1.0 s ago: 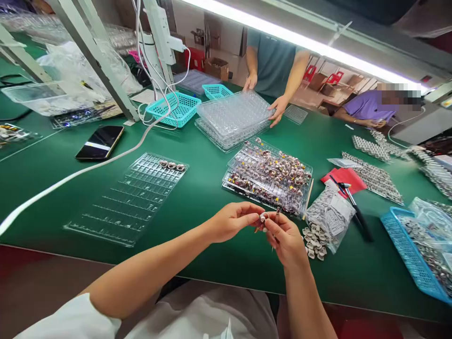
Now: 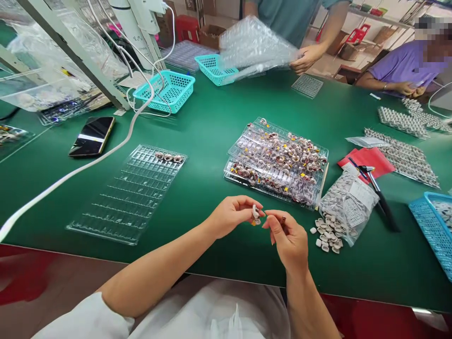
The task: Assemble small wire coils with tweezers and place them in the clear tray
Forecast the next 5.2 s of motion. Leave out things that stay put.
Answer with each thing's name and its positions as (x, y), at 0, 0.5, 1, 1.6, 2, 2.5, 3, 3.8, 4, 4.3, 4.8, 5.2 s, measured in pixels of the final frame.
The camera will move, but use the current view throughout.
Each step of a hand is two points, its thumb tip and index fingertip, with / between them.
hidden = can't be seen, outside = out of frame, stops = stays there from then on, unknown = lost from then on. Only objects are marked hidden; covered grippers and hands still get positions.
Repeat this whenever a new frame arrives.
small white wire coil component: (255, 214) (258, 214) (257, 213) (252, 232) (265, 222) (266, 221) (265, 220) (258, 222) (258, 222) (257, 222) (261, 213) (260, 214)
metal tweezers: (281, 224) hidden hidden hidden (282, 222) (282, 220) (282, 221) (271, 228) stops
left hand: (259, 213)/(261, 210) (262, 212)/(263, 209) (262, 211)/(262, 209) (253, 235)/(258, 238) (261, 216)/(266, 217) (262, 225)/(267, 214) (263, 221)/(266, 212) (257, 218)/(266, 215) (255, 218)/(267, 215) (255, 219)/(268, 214) (257, 215)/(261, 210) (257, 214)/(260, 211)
right hand: (268, 220)/(264, 216) (261, 220)/(262, 216) (261, 224)/(261, 217) (262, 233)/(253, 223) (272, 223)/(268, 223) (272, 223)/(268, 221) (270, 222)/(267, 219) (264, 226)/(262, 222) (263, 228)/(260, 222) (263, 227)/(258, 220) (266, 221)/(263, 214) (264, 221)/(261, 215)

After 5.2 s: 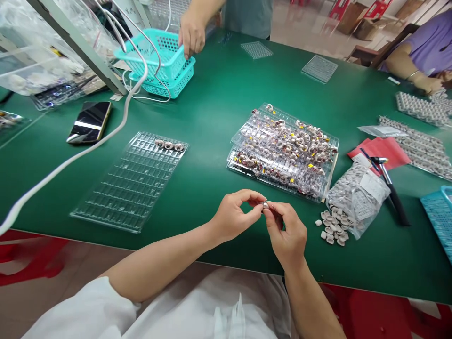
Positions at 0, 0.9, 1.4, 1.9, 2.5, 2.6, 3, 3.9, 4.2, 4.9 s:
small white wire coil component: (266, 205) (270, 208) (269, 210) (265, 215) (265, 223) (265, 223) (268, 216) (268, 210) stops
metal tweezers: (280, 221) (285, 220) (287, 225) (286, 227) (286, 229) (285, 230) (288, 227) (289, 214) (289, 218) (286, 224)
left hand: (262, 206)/(265, 202) (270, 214)/(272, 206) (269, 215)/(272, 207) (268, 221)/(265, 205) (268, 232)/(264, 216) (269, 231)/(264, 216) (271, 225)/(262, 212) (268, 215)/(267, 210) stops
right hand: (269, 213)/(267, 207) (273, 215)/(271, 208) (272, 218)/(271, 211) (271, 221)/(265, 215) (268, 228)/(264, 222) (268, 227)/(264, 221) (273, 224)/(269, 215) (272, 213)/(269, 208) stops

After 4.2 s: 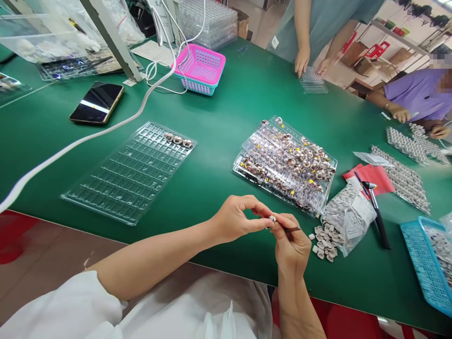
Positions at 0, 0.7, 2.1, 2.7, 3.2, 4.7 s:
small white wire coil component: (273, 219) (272, 219) (265, 231) (267, 234) (267, 223) (282, 226)
metal tweezers: (290, 229) (287, 234) (285, 246) (286, 245) (283, 228) (280, 230)
left hand: (272, 224)/(271, 219) (272, 223)/(272, 218) (268, 239)/(266, 220) (270, 242)/(265, 222) (272, 224)/(261, 216) (274, 236)/(285, 239)
right hand: (274, 225)/(274, 219) (274, 226)/(275, 218) (268, 239)/(266, 232) (270, 239)/(267, 233) (273, 226)/(266, 219) (280, 227)/(276, 223)

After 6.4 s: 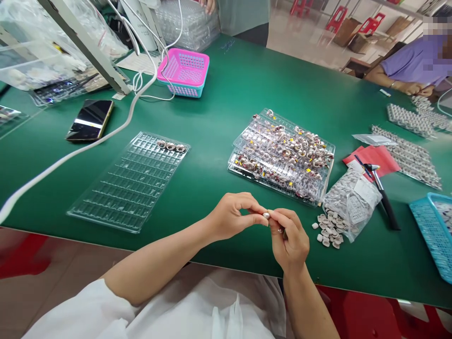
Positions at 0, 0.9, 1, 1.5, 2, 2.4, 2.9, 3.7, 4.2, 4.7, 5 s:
small white wire coil component: (266, 216) (266, 214) (266, 214) (264, 228) (262, 229) (263, 218) (263, 210) stops
metal tweezers: (280, 229) (284, 227) (284, 226) (286, 233) (285, 229) (284, 225) (275, 219) (285, 217) (282, 223) (283, 223) (282, 215)
left hand: (268, 222)/(269, 219) (270, 221)/(265, 217) (270, 220)/(266, 214) (263, 227)/(267, 225) (266, 230)/(267, 219) (268, 220)/(267, 216) (269, 212)/(268, 206) (268, 211)/(270, 206) (272, 211)/(269, 205) (271, 213)/(269, 208) (271, 214)/(270, 209)
right hand: (274, 223)/(270, 215) (272, 220)/(269, 215) (272, 220)/(269, 214) (275, 225)/(267, 222) (276, 226)/(264, 223) (275, 222)/(271, 216) (269, 217)/(269, 213) stops

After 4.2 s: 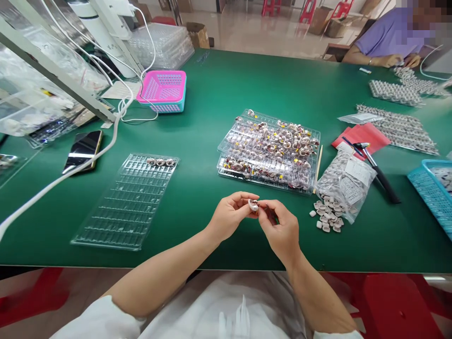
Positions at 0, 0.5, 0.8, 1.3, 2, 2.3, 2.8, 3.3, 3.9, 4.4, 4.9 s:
metal tweezers: (273, 216) (274, 215) (273, 208) (271, 210) (268, 213) (267, 217) (268, 215) (266, 214) (268, 205) stops
left hand: (260, 205)/(258, 200) (260, 208)/(259, 204) (260, 208)/(261, 205) (259, 211)/(258, 211) (257, 212)/(253, 212) (256, 212)/(254, 211) (257, 210)/(257, 208) (257, 210)/(256, 208) (261, 211)/(261, 207) (257, 210)/(259, 207) (253, 210)/(257, 209)
right hand: (262, 211)/(258, 207) (261, 212)/(260, 210) (260, 210)/(259, 207) (260, 212)/(257, 211) (257, 217)/(253, 215) (257, 217)/(253, 216) (259, 213)/(254, 213) (258, 214)/(254, 213) (259, 210)/(260, 211) stops

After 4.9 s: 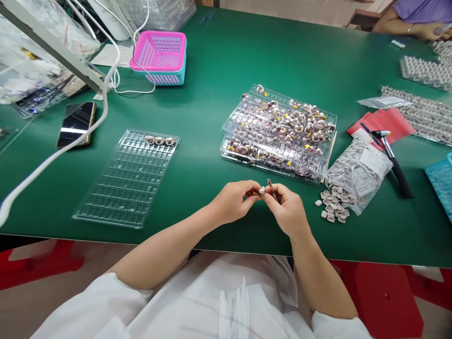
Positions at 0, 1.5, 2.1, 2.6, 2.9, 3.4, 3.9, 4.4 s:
small white wire coil component: (261, 191) (261, 187) (264, 188) (257, 190) (256, 190) (259, 192) (257, 191) (249, 182)
metal tweezers: (272, 190) (277, 203) (276, 199) (276, 196) (276, 195) (276, 200) (277, 202) (282, 192)
left hand: (258, 196)/(262, 195) (263, 196)/(261, 189) (259, 185)/(263, 185) (259, 191)/(261, 191) (260, 192)/(260, 192) (261, 193)/(261, 189) (261, 191)/(259, 189) (251, 180)/(254, 175)

